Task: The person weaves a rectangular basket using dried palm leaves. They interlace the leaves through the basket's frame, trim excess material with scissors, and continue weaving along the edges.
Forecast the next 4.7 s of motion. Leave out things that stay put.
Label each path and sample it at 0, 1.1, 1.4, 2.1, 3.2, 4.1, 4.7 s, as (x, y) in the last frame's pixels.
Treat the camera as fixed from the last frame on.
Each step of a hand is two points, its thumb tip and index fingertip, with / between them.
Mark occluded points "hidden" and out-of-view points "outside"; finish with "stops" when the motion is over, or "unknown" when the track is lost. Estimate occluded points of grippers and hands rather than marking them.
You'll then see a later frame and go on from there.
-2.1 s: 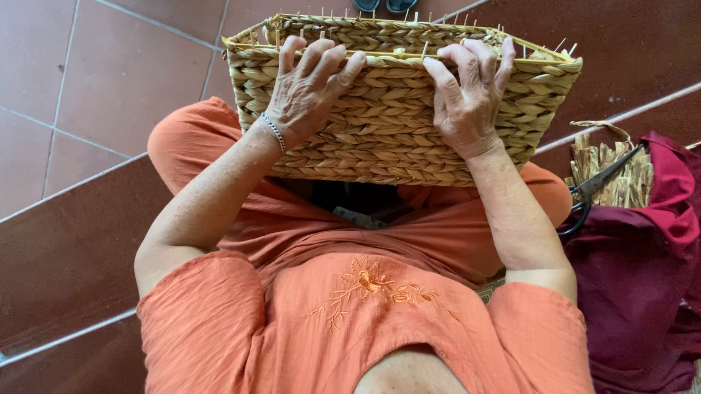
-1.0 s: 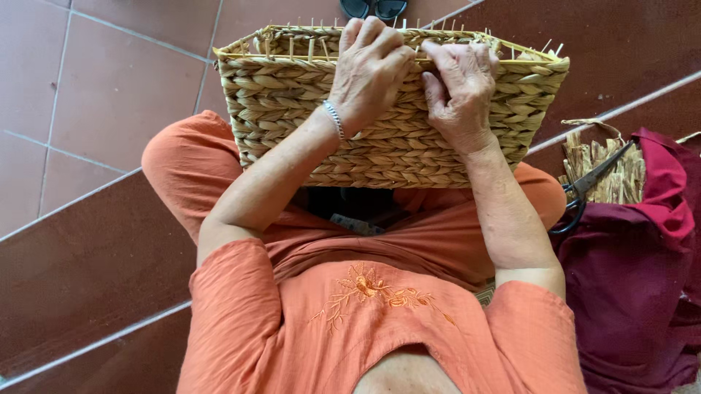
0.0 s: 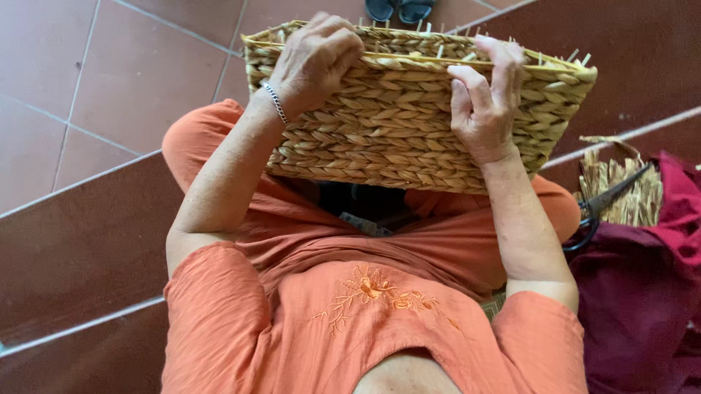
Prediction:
rectangular woven basket: (411, 112) (282, 99) (254, 136) (294, 163) (302, 163) (338, 156) (322, 162)
left hand: (363, 46)/(358, 45) (189, 69)/(190, 14) (162, 91)/(168, 51) (173, 65)/(152, 40) (190, 109)/(192, 85) (211, 95)/(189, 90) (261, 85)/(241, 70)
right hand: (456, 76)/(457, 69) (235, 52)/(208, 22) (191, 84)/(184, 49) (235, 132)/(259, 99) (216, 120)/(175, 90) (319, 160)/(308, 157) (486, 184)/(488, 160)

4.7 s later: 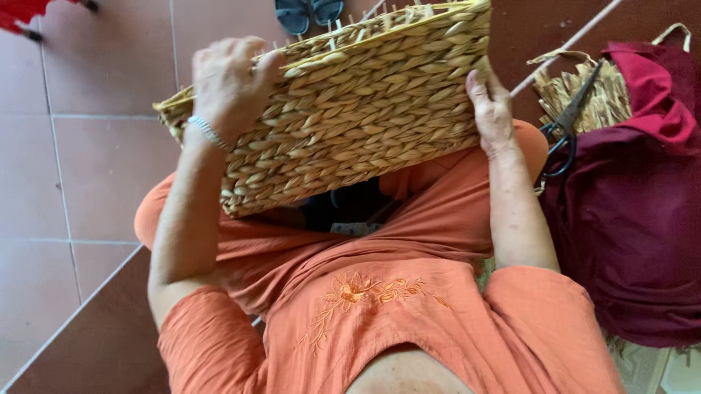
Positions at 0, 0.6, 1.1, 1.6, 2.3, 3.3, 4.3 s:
rectangular woven basket: (340, 109) (390, 73) (397, 95) (379, 110) (390, 112) (394, 129) (406, 120)
left hand: (278, 58)/(258, 54) (267, 16)/(262, 49) (238, 34)/(237, 29) (246, 118)/(239, 106) (319, 162)/(321, 143) (324, 169)/(327, 153) (330, 151)/(332, 144)
right hand: (473, 74)/(468, 59) (471, 144)/(531, 66) (343, 223)/(337, 197) (355, 168)/(354, 163) (364, 142)/(339, 144) (445, 144)/(441, 145) (488, 114)/(514, 88)

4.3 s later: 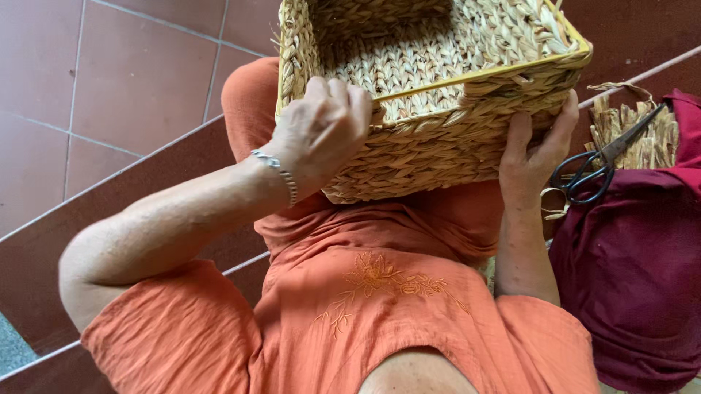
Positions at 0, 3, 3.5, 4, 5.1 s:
rectangular woven basket: (427, 93) (428, 55) (418, 41) (426, 35) (432, 45)
tied bundle of dried palm leaves: (635, 135) (635, 135) (632, 164) (630, 191) hidden
left hand: (331, 106)/(335, 97) (361, 53)/(365, 41) (308, 30)/(311, 31) (315, 37)/(312, 38) (326, 62)/(326, 55)
right hand: (523, 112)/(561, 90) (661, 322)/(681, 335) unknown

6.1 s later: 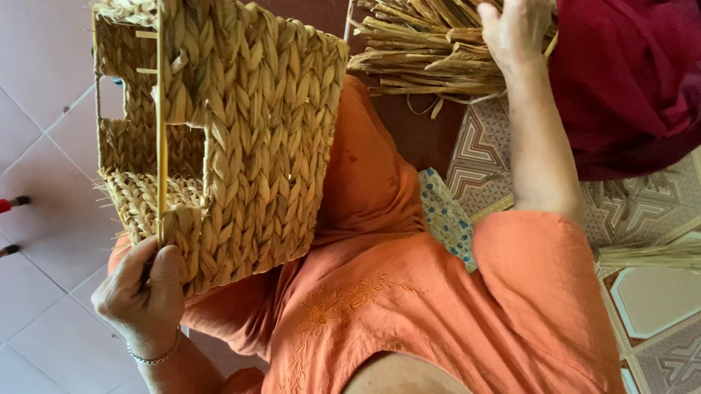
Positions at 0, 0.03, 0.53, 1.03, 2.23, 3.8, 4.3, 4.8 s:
rectangular woven basket: (219, 140) (220, 139) (219, 136) (221, 128) (239, 132) stops
black-handled scissors: (416, 70) (416, 70) (416, 70) (416, 70) (416, 70) (416, 70) (430, 42) (437, 26)
tied bundle of dried palm leaves: (449, 49) (449, 49) (449, 49) (449, 49) (449, 49) hidden (501, 37) (501, 37)
long dried palm leaf strip: hidden hidden (474, 31) outside (140, 140) (150, 82) (185, 75) (159, 90)
left hand: (166, 246)/(162, 244) (167, 245)/(162, 243) (176, 243)/(170, 237) (184, 231)/(178, 227) (16, 186)/(5, 178) outside/(0, 186) outside/(7, 174) (24, 174)/(32, 171)

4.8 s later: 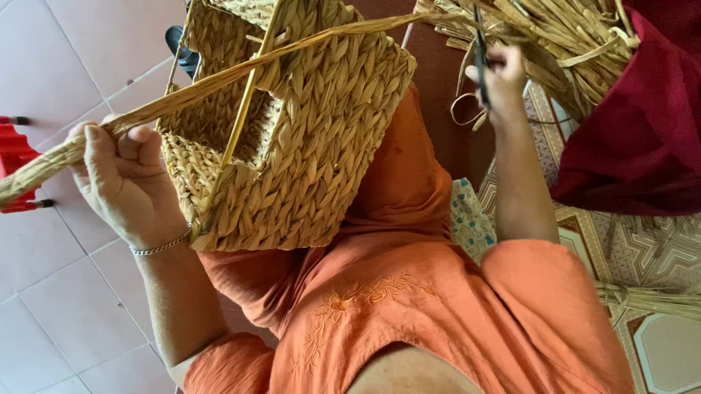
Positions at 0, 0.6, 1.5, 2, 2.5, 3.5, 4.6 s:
black-handled scissors: (482, 63) (450, 108) (445, 113) (465, 99) (483, 111) (453, 167) (453, 167)
long dried palm leaf strip: (219, 80) (217, 94) (211, 101) (221, 102) (188, 101) (256, 86) (290, 76)
left hand: (86, 133)/(93, 133) (99, 139)/(99, 139) (99, 137)/(98, 133) (124, 128)/(115, 122) (126, 122)/(125, 110) (241, 72)/(234, 50) (255, 57)/(258, 49)
right hand: (472, 63)/(492, 46) (488, 137)/(433, 117) (465, 141)/(435, 128) (471, 122)/(452, 97) (480, 136)/(495, 110) (233, 77)/(223, 75) (292, 13)/(292, 22)

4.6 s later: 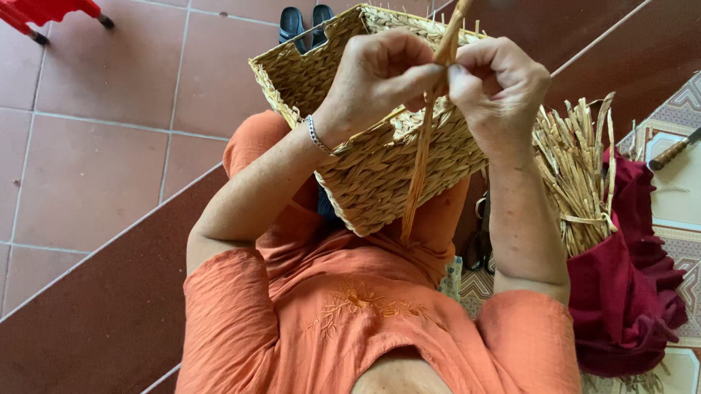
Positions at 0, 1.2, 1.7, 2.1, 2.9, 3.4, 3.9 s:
rectangular woven basket: (375, 120) (375, 120) (375, 120) (375, 120) (393, 146) (399, 141) (390, 143)
long dried palm leaf strip: (433, 98) (375, 75) (353, 111) (280, 114) (546, 157) (431, 171) (452, 177)
thin split palm leaf strip: hidden (550, 138) (544, 204) (558, 251) (512, 222) stops
left hand: (434, 69)/(436, 66) (209, 35)/(239, 36) (127, 41)/(136, 54) (168, 114)/(191, 124) (315, 155)/(312, 134) (326, 149)/(328, 148) (336, 132)/(336, 130)
right hand: (463, 63)/(460, 68) (654, 176)/(634, 175) (622, 264)/(609, 256) (516, 244)/(501, 244) (539, 207)/(535, 204) (447, 195)/(447, 198) (476, 193)/(474, 197)

